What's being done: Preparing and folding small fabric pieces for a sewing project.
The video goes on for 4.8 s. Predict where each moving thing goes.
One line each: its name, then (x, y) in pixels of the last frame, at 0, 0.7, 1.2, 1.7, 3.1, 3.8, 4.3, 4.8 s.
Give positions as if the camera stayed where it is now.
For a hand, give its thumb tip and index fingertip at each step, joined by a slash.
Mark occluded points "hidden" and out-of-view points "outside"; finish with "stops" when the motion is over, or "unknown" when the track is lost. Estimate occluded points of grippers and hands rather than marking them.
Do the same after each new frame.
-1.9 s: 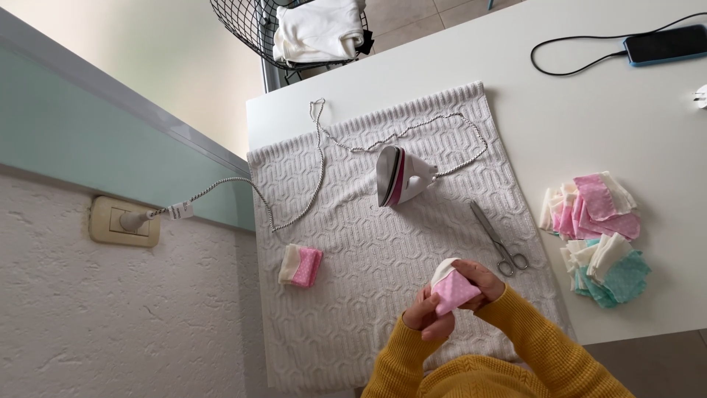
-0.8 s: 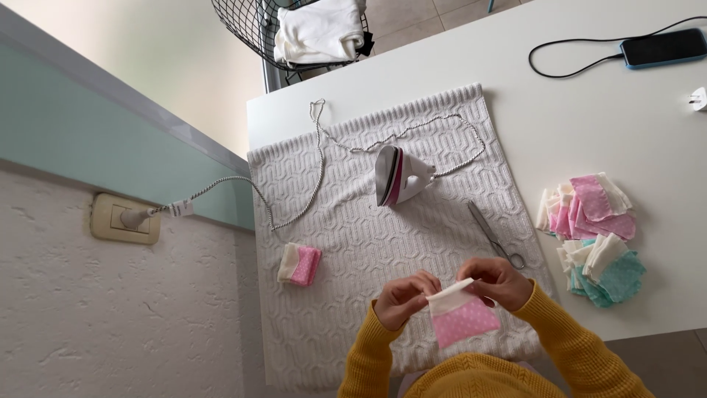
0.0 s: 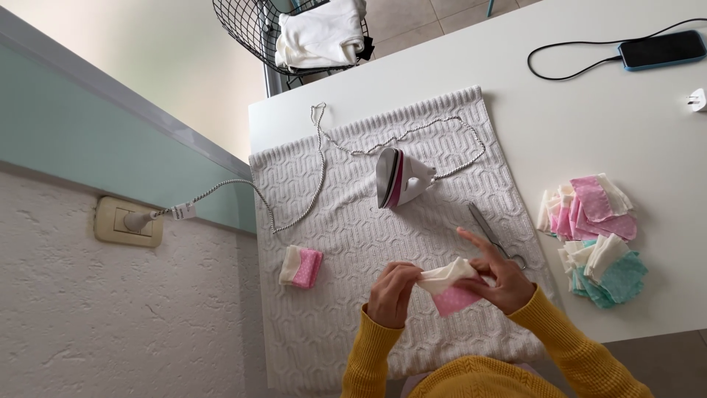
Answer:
pink and cream fabric piece: (452, 285) (451, 292) (438, 279) (435, 275) (396, 293) (380, 294) stops
pink and cream fabric piece: (599, 197) (599, 197) (599, 197) (599, 197) (550, 233) (441, 251) (455, 268) (457, 272)
left hand: (416, 275)/(418, 273) (433, 285)/(434, 278) (428, 272)/(419, 272) (443, 284)/(448, 266) (390, 269)/(390, 260) (441, 268)/(439, 263) (449, 277)/(448, 269) (450, 280)/(436, 273)
right hand: (460, 286)/(464, 232) (459, 279)/(462, 260) (449, 284)/(444, 278) (448, 305)/(446, 288) (561, 215)/(558, 208) (464, 266)/(465, 263) (459, 278)/(459, 274) (455, 289)/(466, 283)

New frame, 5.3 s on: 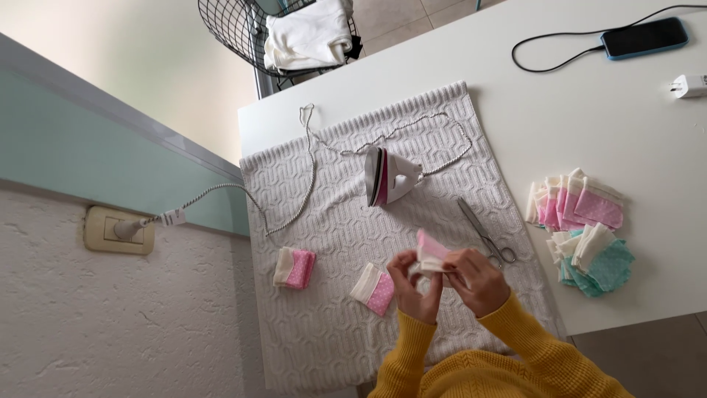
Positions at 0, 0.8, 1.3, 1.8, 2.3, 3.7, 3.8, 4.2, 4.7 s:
pink and cream fabric piece: (432, 255) (435, 280) (433, 280) (426, 294) (477, 257) (706, 191) (699, 196) (618, 210) (438, 276)
metal scissors: (485, 235) (485, 235) (485, 235) (476, 235) (516, 224) outside outside (615, 224) (509, 257)
left hand: (439, 268)/(414, 256) (432, 263)/(416, 262) (439, 263)/(417, 257) (421, 271)/(426, 262) (485, 242)/(501, 236) outside (703, 184)/outside (606, 193)/(611, 182) (432, 259)/(411, 243)
right hand: (443, 271)/(448, 264) (438, 289)/(444, 274) (435, 301)/(439, 284) (477, 252)/(492, 238) (525, 235)/(514, 239) outside outside (618, 261)/(619, 225) (486, 300)/(493, 264)

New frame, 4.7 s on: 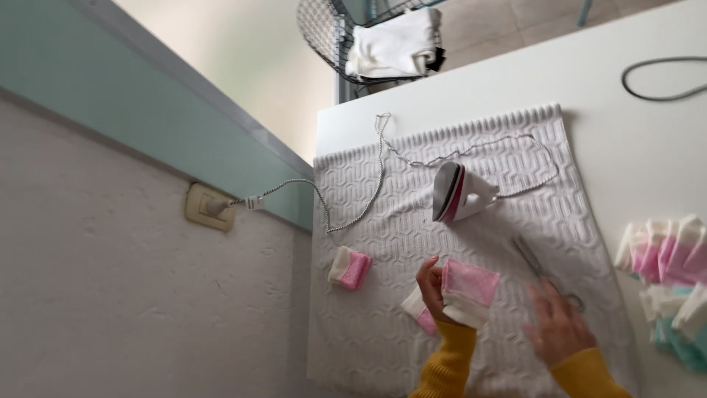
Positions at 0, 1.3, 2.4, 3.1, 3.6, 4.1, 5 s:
pink and cream fabric piece: (467, 292) (491, 273) (487, 293) (476, 298) (478, 302) (476, 296) (482, 288)
metal scissors: (545, 277) (511, 259) stops
left hand: (461, 274)/(441, 257) (494, 283)/(476, 275) (458, 290)/(480, 290) (444, 284)/(459, 284) (451, 286)/(464, 284) (462, 283)/(459, 276) (475, 301)/(466, 291)
right hand: (518, 322)/(526, 284) (495, 258)/(504, 244) (506, 275)/(490, 282) (503, 287)/(495, 303) (492, 299)/(478, 285) (486, 298)/(484, 294) (499, 290)/(489, 287)

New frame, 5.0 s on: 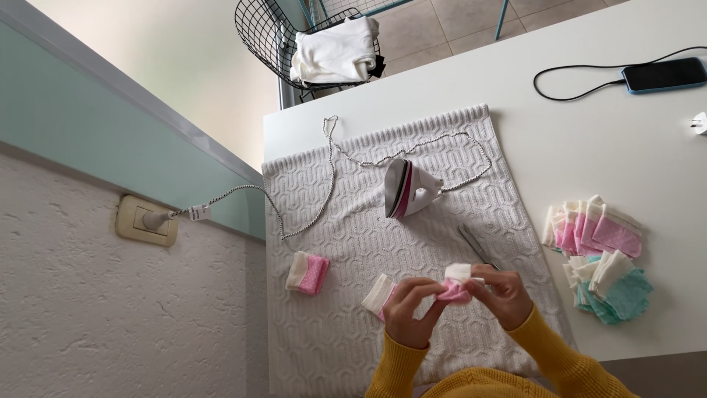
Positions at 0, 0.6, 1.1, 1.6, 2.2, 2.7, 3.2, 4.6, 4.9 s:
pink and cream fabric piece: (455, 285) (452, 287) (451, 294) (448, 294) (456, 294) (423, 306) (378, 292) (371, 298) (371, 298)
pink and cream fabric piece: (617, 233) (617, 233) (617, 233) (617, 233) (617, 233) (617, 233) (617, 233) (616, 219) (585, 265)
left hand: (449, 297)/(441, 287) (436, 292)/(431, 283) (436, 287)/(433, 282) (424, 281)/(423, 277) (439, 282)/(440, 280) (405, 300)/(405, 305) (375, 298)/(361, 286) (402, 271)/(386, 257) (555, 262)/(546, 236)
right hand: (471, 287)/(462, 284) (468, 293)/(463, 281) (463, 286)/(467, 274) (472, 283)/(471, 273) (470, 276)/(468, 281) (430, 285)/(432, 285) (387, 290)/(388, 282) (649, 213)/(650, 205) (621, 256)/(620, 245)

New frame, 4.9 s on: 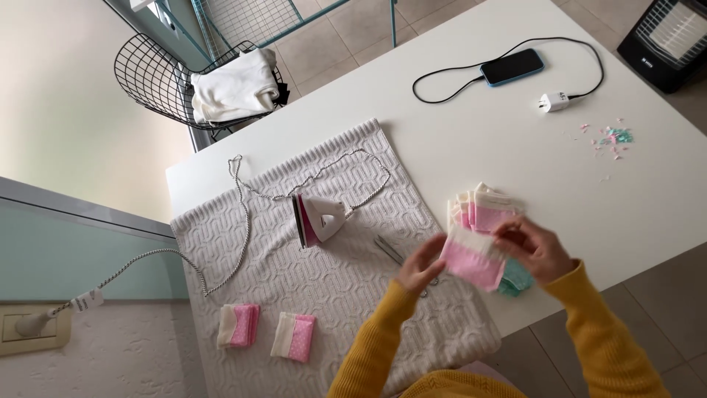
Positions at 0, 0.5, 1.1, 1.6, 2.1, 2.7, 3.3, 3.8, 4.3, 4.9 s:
pink and cream fabric piece: (475, 258) (497, 274) (452, 266) (403, 291) (369, 293) (371, 301) (370, 309) (395, 297) (384, 302) (396, 304)
left hand: (444, 264)/(439, 238) (476, 253)/(490, 261) (446, 276)/(448, 252) (396, 292)/(398, 281) (368, 302)/(351, 284) (366, 293)/(357, 305) (367, 293)/(345, 289) (390, 309)/(384, 302) (354, 296)/(369, 302) (360, 303)/(380, 296)
right hand: (499, 244)/(497, 234) (500, 256)/(500, 246) (461, 262)/(454, 268) (405, 294)/(410, 292) (381, 310)/(384, 300) (380, 307)/(384, 297) (379, 320)/(385, 315) (390, 288)/(396, 269) (404, 300)/(393, 297) (415, 285)/(410, 300)

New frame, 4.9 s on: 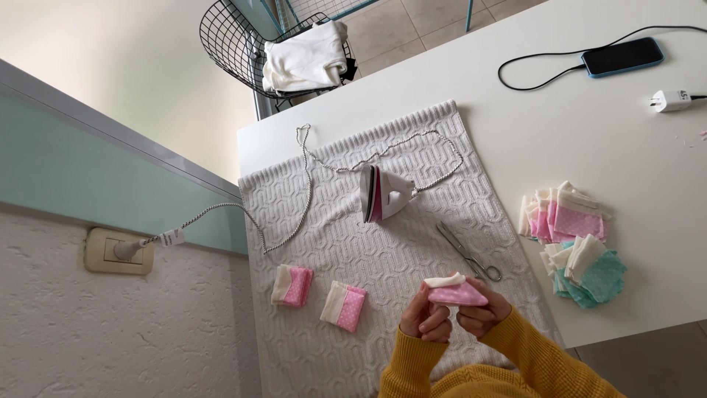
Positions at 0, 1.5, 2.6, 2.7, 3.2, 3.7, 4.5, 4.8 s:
pink and cream fabric piece: (454, 291) (449, 321) (442, 304) (444, 301) (437, 302) (387, 307) (346, 291) (344, 294)
left hand: (417, 283)/(440, 280) (434, 299)/(433, 308) (423, 298)/(415, 295) (427, 301)/(414, 299) (415, 292)/(414, 299) (373, 305)/(372, 306) (362, 296)/(342, 281) (363, 295)/(342, 278)
right hand: (473, 276)/(469, 289) (464, 301)/(460, 311) (446, 303)/(445, 288) (447, 293)/(445, 289) (446, 293)/(452, 278) (406, 298)/(404, 290) (371, 281)/(364, 267) (538, 213)/(534, 206)

